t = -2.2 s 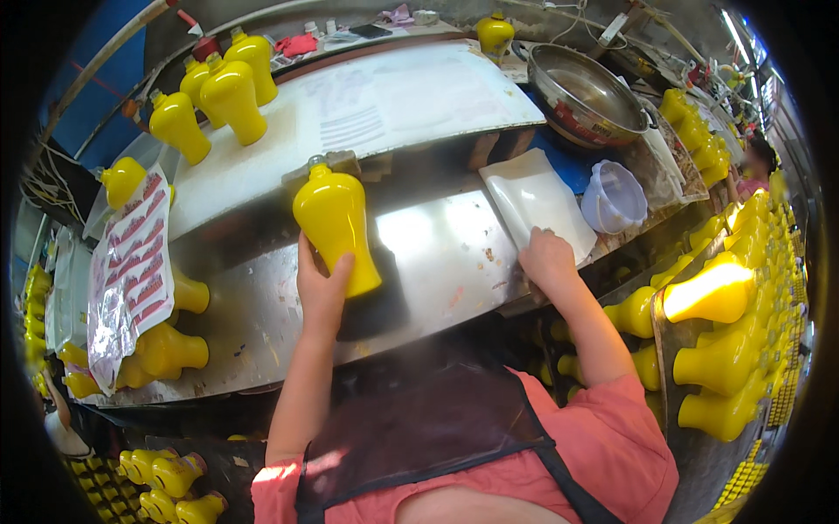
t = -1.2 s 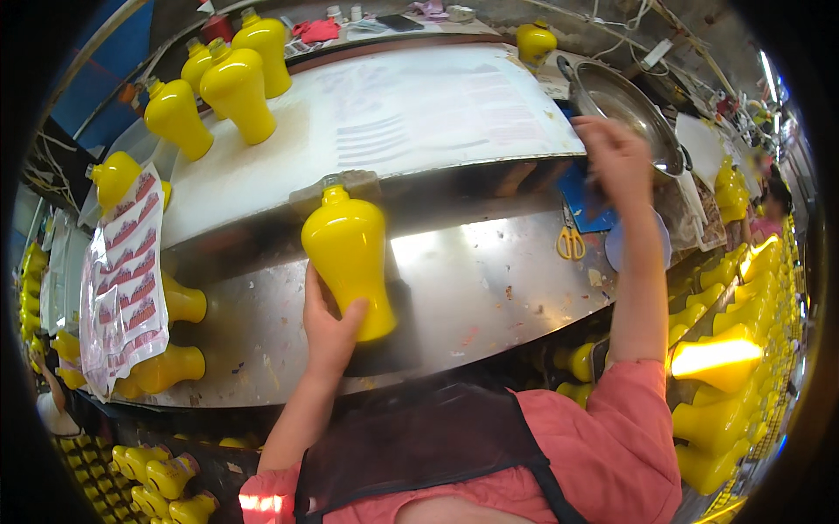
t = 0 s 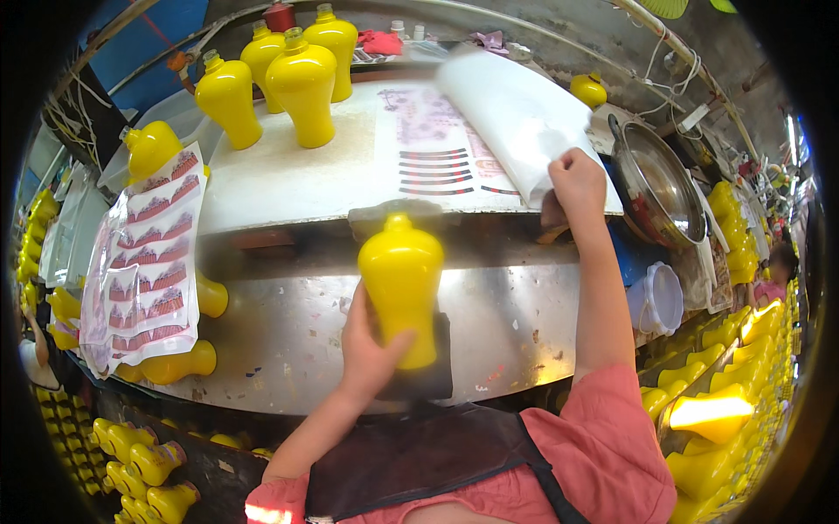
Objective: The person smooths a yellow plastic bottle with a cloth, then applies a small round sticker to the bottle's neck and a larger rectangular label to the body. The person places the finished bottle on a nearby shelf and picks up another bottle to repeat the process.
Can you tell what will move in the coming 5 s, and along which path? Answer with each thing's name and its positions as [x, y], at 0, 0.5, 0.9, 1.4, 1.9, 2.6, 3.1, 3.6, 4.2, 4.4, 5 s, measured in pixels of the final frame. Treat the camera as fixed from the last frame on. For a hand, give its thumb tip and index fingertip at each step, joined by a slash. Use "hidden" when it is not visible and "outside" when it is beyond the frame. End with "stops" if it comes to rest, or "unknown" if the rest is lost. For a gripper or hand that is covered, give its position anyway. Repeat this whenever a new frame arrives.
large translucent cover sheet: [514, 121] [547, 137] [585, 117] [707, 153] hidden hidden hidden hidden hidden hidden hidden
decal sheets with red and purple motifs: [147, 262] [147, 262] [147, 262] [147, 262] [147, 262] [147, 262] [147, 262] [145, 262] [143, 256] [132, 249] [144, 253]
small brown squeegee: [553, 216] [544, 223] [629, 171] [730, 228] [685, 243] [502, 289] [382, 319] [274, 339] [236, 290] [224, 274] hidden
left hand: [409, 330]/[370, 276] [405, 329]/[367, 276] [400, 327]/[364, 277] [395, 325]/[363, 274] [395, 324]/[362, 275] [327, 335]/[312, 305] [191, 336]/[181, 309] [182, 325]/[171, 300] [197, 319]/[183, 297] stops
right hand: [556, 161]/[559, 166] [536, 173]/[539, 166] [639, 125]/[630, 112] [750, 198]/[752, 184] [703, 195]/[698, 193] [440, 210]/[424, 213] [254, 318]/[248, 301] [214, 307]/[192, 281] [180, 260]/[175, 252] [151, 232]/[150, 222] [191, 275]/[182, 269]

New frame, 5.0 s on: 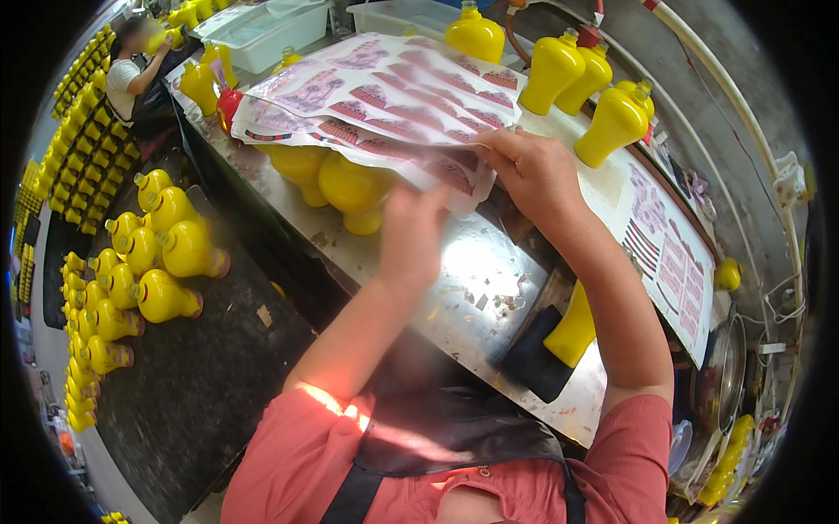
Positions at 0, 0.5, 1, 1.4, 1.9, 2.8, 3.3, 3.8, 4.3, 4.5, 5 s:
decal sheets with red and purple motifs: [391, 94] [392, 97] [388, 60] [384, 62] [388, 109] [381, 83] [391, 73] [401, 67] [409, 75] [412, 79] [411, 101]
decal sheets with stripes and pink labels: [269, 136] [270, 136] [270, 137] [270, 138] [270, 139] [386, 149] [376, 134] stops
small brown squeegee: hidden hidden [508, 116] [511, 142] [526, 252] [518, 157] [529, 130] [541, 124] [536, 173] [540, 183] [518, 245]
left hand: [445, 185]/[445, 161] [443, 181]/[443, 150] [440, 192]/[437, 169] [441, 190]/[439, 170] [442, 188]/[445, 157] [445, 201]/[446, 172] [446, 203]/[447, 180] [362, 159]/[325, 127] [257, 35]/[289, 45] [258, 36]/[289, 46] [306, 52]/[302, 54]
right hand: [485, 155]/[478, 144] [482, 157]/[476, 144] [491, 36]/[495, 35] [497, 67]/[492, 58] [485, 203]/[473, 170] [503, 74]/[498, 85] [521, 57]/[508, 68] [535, 72]/[521, 77] [534, 104]/[515, 109] [529, 122]/[512, 126] [504, 160]/[494, 161]

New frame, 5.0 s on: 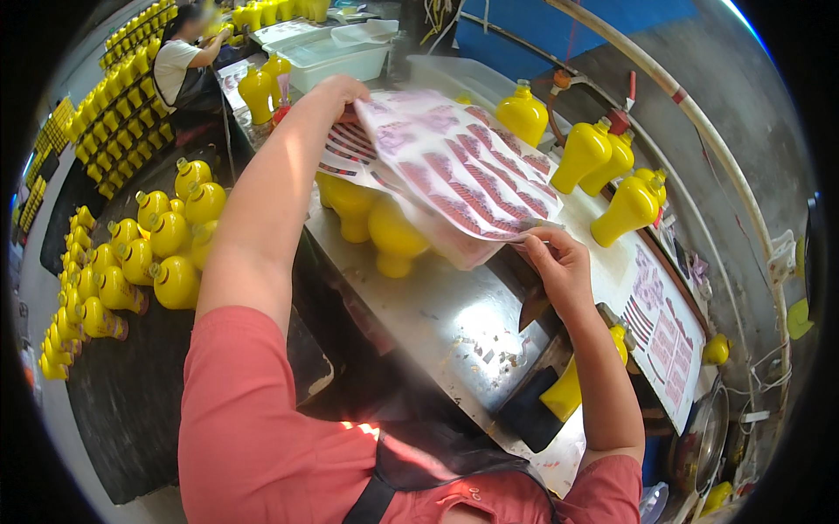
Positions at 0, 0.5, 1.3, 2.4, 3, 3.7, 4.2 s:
decal sheets with red and purple motifs: [452, 160] [475, 159] [688, 447] [619, 455] [620, 457] [625, 461] [616, 460]
small brown squeegee: [534, 308] [533, 292] hidden [564, 503] [551, 486] [619, 487] [536, 496]
left hand: [370, 92]/[364, 92] [409, 41]/[420, 24] [677, 278]/[698, 243] [573, 426]/[581, 430] [574, 426]/[580, 428] [572, 424]/[570, 424] [571, 418]/[574, 431]
right hand: [534, 232]/[525, 232] [524, 232]/[519, 236] [661, 442]/[663, 427] [594, 472]/[614, 465] [578, 447]/[575, 446] [654, 448]/[653, 447] [567, 466]/[570, 460]

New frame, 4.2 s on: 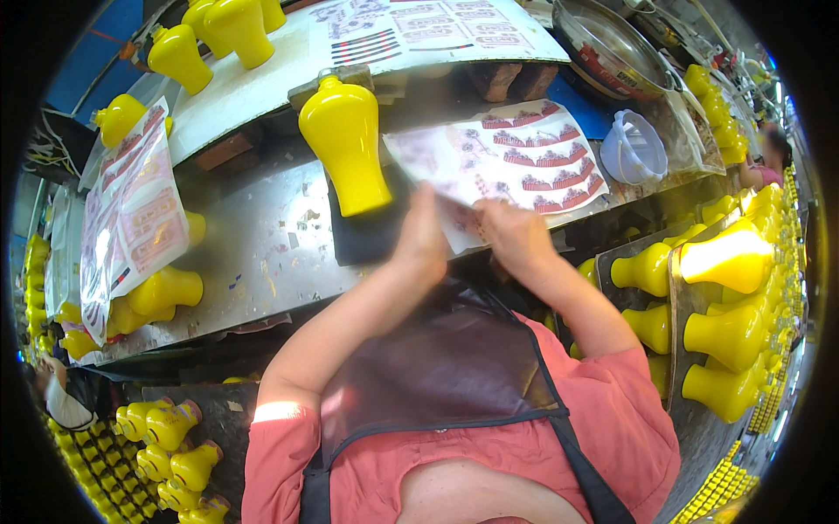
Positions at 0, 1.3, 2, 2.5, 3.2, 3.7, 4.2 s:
decal sheets with red and purple motifs: [501, 168] [488, 169] [343, 293] stops
small brown squeegee: [499, 267] [493, 284] [453, 218] [319, 220] [245, 207] [216, 185] [316, 152]
left hand: [425, 182]/[455, 179] [395, 232]/[405, 198] [145, 328]/[134, 325] [116, 345]/[118, 341] [97, 353]/[96, 330] [92, 348]/[94, 323] [107, 363]/[112, 347]
right hand: [486, 214]/[481, 207] [454, 242]/[453, 219] [390, 149]/[380, 175] [239, 203]/[246, 216] [192, 201]/[206, 208] [182, 177]/[184, 174] [240, 126]/[245, 108]

